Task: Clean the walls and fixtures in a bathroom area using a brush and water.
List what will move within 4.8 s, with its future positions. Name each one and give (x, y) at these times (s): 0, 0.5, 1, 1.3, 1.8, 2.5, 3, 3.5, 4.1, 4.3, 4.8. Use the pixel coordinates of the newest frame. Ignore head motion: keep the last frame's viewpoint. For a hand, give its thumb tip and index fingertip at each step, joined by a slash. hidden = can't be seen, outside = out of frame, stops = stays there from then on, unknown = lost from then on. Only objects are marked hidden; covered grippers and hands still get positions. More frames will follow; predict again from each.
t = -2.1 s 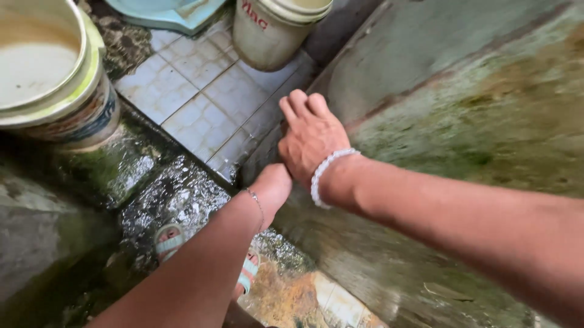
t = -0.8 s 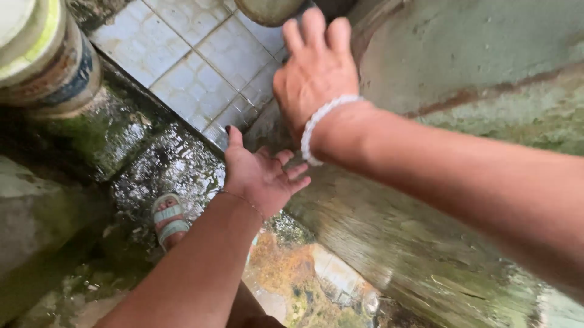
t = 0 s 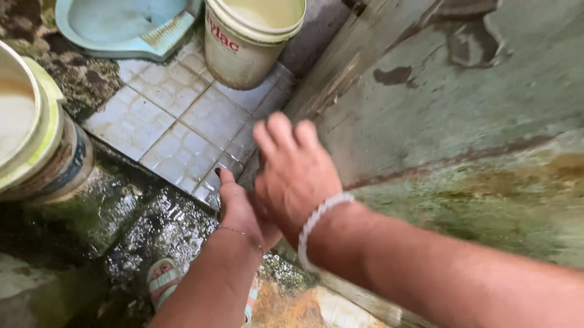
dark scrub brush with white bristles: hidden (281, 182) (281, 136) (310, 104) (272, 185) (308, 188) outside hidden hidden hidden outside
left hand: (216, 167)/(273, 182) (227, 140)/(290, 161) (215, 141)/(268, 158) (217, 142)/(269, 160) (220, 137)/(277, 158) (237, 115)/(310, 140) (244, 22)/(310, 86) outside unknown
right hand: (278, 193)/(286, 177) (303, 207)/(309, 186) (299, 181)/(309, 167) (321, 183)/(319, 149) (312, 225)/(310, 189) (337, 232)/(332, 170) (543, 192)/outside unknown

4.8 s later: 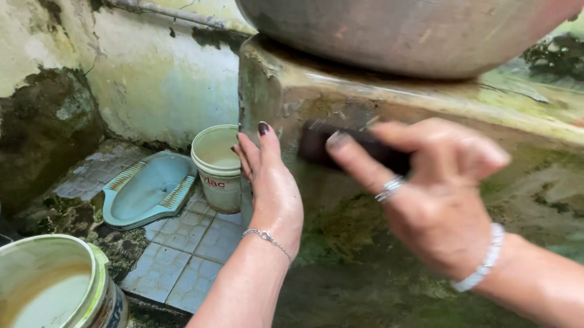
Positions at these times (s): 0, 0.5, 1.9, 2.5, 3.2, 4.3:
dark scrub brush with white bristles: (356, 148) (379, 199) (474, 174) (507, 86) (486, 111) (540, 105)
left hand: (262, 128)/(241, 136) (287, 142)/(236, 170) (310, 96)/(279, 161) (361, 104)/(313, 179) (435, 94)/(328, 169) (399, 92)/(365, 143)
right hand: (403, 175)/(349, 150) (423, 217)/(368, 197) (506, 181)/(456, 171) (561, 124)/(575, 57) (569, 132)/(581, 116) (557, 119)/(546, 92)

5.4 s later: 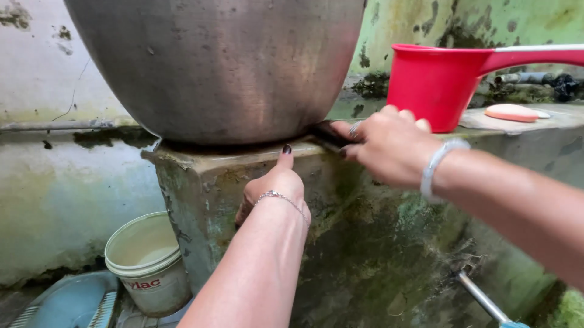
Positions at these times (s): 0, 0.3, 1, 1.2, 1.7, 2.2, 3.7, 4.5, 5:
dark scrub brush with white bristles: (330, 138) (334, 141) (324, 216) (335, 229) (252, 245) (266, 312) (250, 322) (263, 315) (260, 311)
left hand: (294, 137)/(253, 200) (293, 138)/(250, 201) (240, 211)/(231, 243) (212, 268)/(215, 282) outside outside (236, 321)/(244, 327) (248, 307)/(255, 314) (247, 306)/(251, 315)
right hand: (379, 96)/(380, 53) (398, 99)/(415, 40) (365, 215)/(334, 204) (357, 226)/(319, 241) (295, 246)/(263, 257) (281, 302)/(247, 315) (259, 314)/(257, 321) (278, 307)/(273, 311) (277, 304)/(272, 309)

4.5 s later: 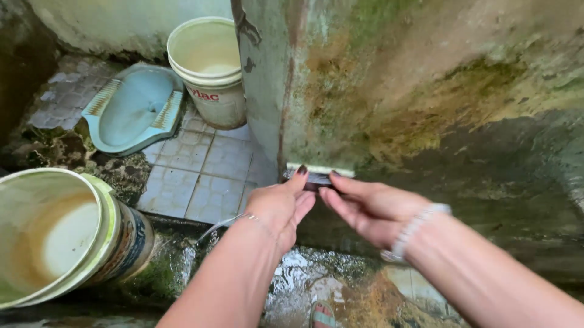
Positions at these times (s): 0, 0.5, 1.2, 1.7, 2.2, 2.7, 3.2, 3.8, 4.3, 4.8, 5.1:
dark scrub brush with white bristles: (318, 177) (315, 170) (408, 131) (459, 131) (491, 137) (444, 161) (443, 156) (536, 159) outside outside outside
left hand: (303, 164)/(309, 172) (302, 162)/(304, 172) (379, 129)/(376, 145) (434, 122)/(428, 143) (479, 124)/(470, 143) (416, 160)/(422, 173) (411, 153)/(418, 167) (510, 156)/(526, 169) outside/(561, 174) outside/(560, 189) outside
right hand: (340, 174)/(331, 176) (338, 170)/(330, 172) (430, 142)/(413, 148) (500, 130)/(478, 141) (518, 136)/(499, 143) (465, 162)/(454, 171) (464, 156)/(454, 165) (545, 158)/(541, 162) (578, 174)/(570, 175) outside outside

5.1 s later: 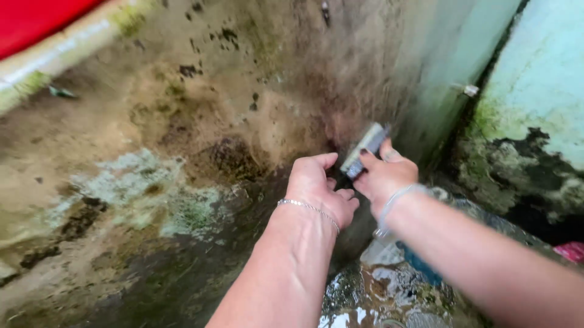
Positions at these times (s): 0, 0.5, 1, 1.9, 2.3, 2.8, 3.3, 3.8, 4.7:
dark scrub brush with white bristles: (365, 150) (409, 134) (477, 36) outside (403, 47) (308, 93) (410, 13) (323, 33) (433, 7)
left hand: (334, 153)/(339, 169) (340, 152)/(350, 160) (344, 147)/(343, 170) (332, 137)/(333, 150) (322, 146)/(333, 158) (292, 183)/(308, 192) (268, 196)/(283, 203) (253, 183)/(275, 194) (389, 41)/outside
right hand: (363, 155)/(372, 138) (412, 111)/(423, 102) (444, 55)/(491, 14) (440, 28)/outside (382, 94)/(455, 8) (335, 131)/(385, 38) (366, 66)/outside (317, 91)/outside (437, 48)/outside

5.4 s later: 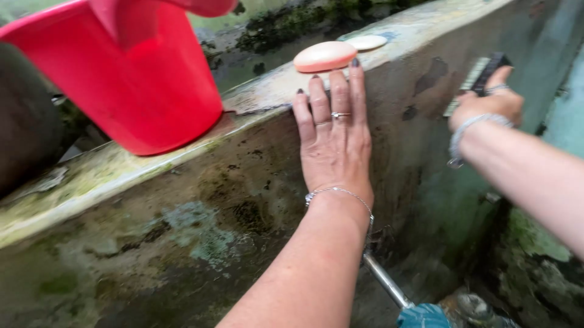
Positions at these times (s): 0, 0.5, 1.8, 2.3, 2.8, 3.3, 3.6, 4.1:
dark scrub brush with white bristles: (478, 84) (499, 95) (539, 44) (540, 60) (389, 113) (141, 288) outside outside
red plastic water dipper: (128, 73) (128, 73) (128, 73) (128, 73) (128, 73) (128, 73) (114, 85) (148, 268)
left hand: (336, 145)/(346, 67) (417, 148)/(460, 71) (454, 58)/outside (452, 52)/outside (418, 99)/(369, 106) (165, 249)/(160, 268) outside outside
right hand: (477, 78)/(481, 70) (478, 111)/(506, 90) (523, 57)/(561, 26) (535, 53)/(542, 45) (418, 146)/(397, 117) outside outside outside

